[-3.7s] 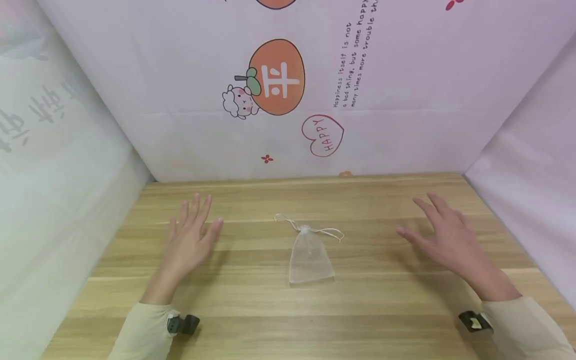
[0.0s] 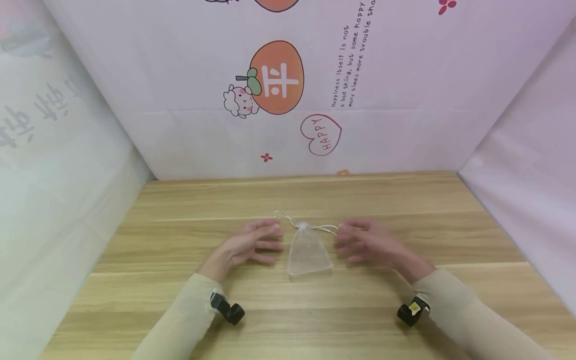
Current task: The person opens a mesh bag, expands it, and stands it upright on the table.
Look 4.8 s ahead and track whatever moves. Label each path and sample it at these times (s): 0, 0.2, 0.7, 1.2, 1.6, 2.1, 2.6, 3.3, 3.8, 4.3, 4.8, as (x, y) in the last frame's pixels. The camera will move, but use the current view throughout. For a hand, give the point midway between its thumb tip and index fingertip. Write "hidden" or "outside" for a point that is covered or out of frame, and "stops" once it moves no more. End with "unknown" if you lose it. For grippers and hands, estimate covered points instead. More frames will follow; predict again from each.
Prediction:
white mesh drawstring bag: (308, 252) (308, 252) (308, 252) (310, 251) (310, 250) (311, 249) (312, 241) (314, 226) stops
left hand: (284, 225) (288, 226) (293, 227) (298, 227) (298, 227) (298, 228) (298, 222) (303, 208) (310, 202) stops
right hand: (345, 227) (341, 230) (332, 231) (326, 232) (321, 238) (322, 238) (326, 229) (328, 216) (327, 212) stops

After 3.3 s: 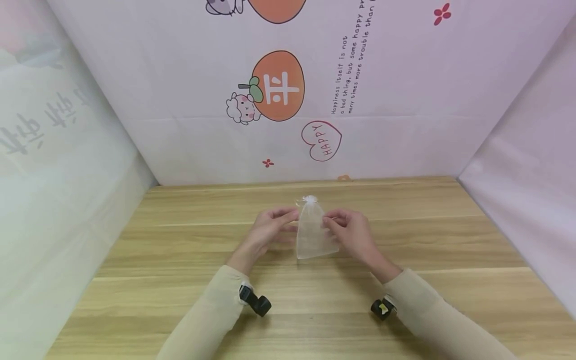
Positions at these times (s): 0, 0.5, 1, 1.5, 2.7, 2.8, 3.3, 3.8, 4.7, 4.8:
right hand: (329, 220) (328, 216) (327, 219) (327, 215) (320, 209) (319, 209) (320, 211) (321, 213) stops

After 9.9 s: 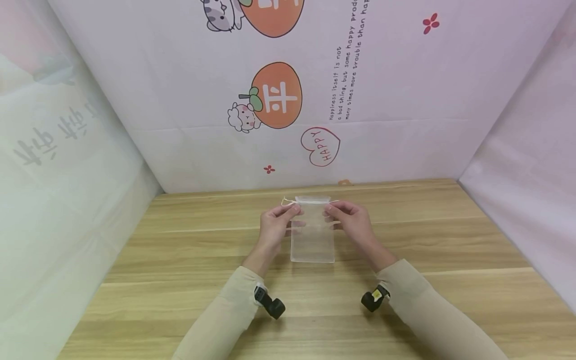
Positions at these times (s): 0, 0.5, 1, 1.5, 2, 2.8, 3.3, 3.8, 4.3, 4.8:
right hand: (332, 207) (331, 204) (331, 204) (348, 195) (329, 186) (319, 205) (322, 205) (318, 208) stops

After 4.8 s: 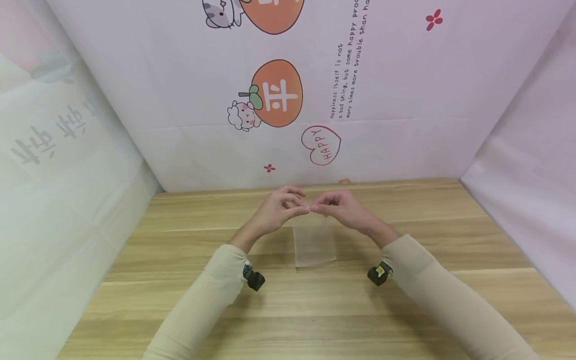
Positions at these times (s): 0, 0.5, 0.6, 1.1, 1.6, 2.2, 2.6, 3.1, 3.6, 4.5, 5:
white mesh drawstring bag: (314, 236) (312, 238) (312, 238) (310, 240) (312, 238) (313, 240) (313, 244) (308, 246) (309, 247) (315, 240) (312, 232)
left hand: (313, 210) (309, 212) (309, 213) (306, 214) (312, 214) (307, 215) (306, 217) (304, 217) (304, 217) (310, 213) (305, 199)
right hand: (318, 209) (320, 210) (320, 211) (323, 213) (321, 212) (327, 212) (329, 215) (328, 220) (330, 221) (328, 205) (330, 201)

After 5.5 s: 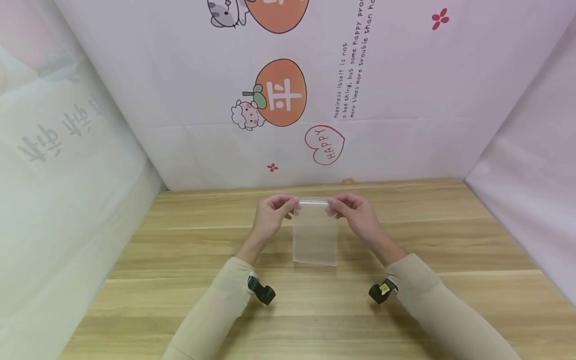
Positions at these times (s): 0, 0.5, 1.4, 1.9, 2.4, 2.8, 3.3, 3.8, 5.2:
white mesh drawstring bag: (315, 232) (316, 231) (318, 221) (318, 223) (318, 217) (318, 212) (317, 211) (316, 211) (312, 226)
left hand: (304, 200) (305, 199) (302, 195) (301, 196) (302, 198) (303, 210) (309, 220) (310, 223) (306, 220)
right hand: (334, 201) (336, 201) (333, 221) (335, 229) (337, 222) (335, 218) (334, 217) (334, 217) (333, 231)

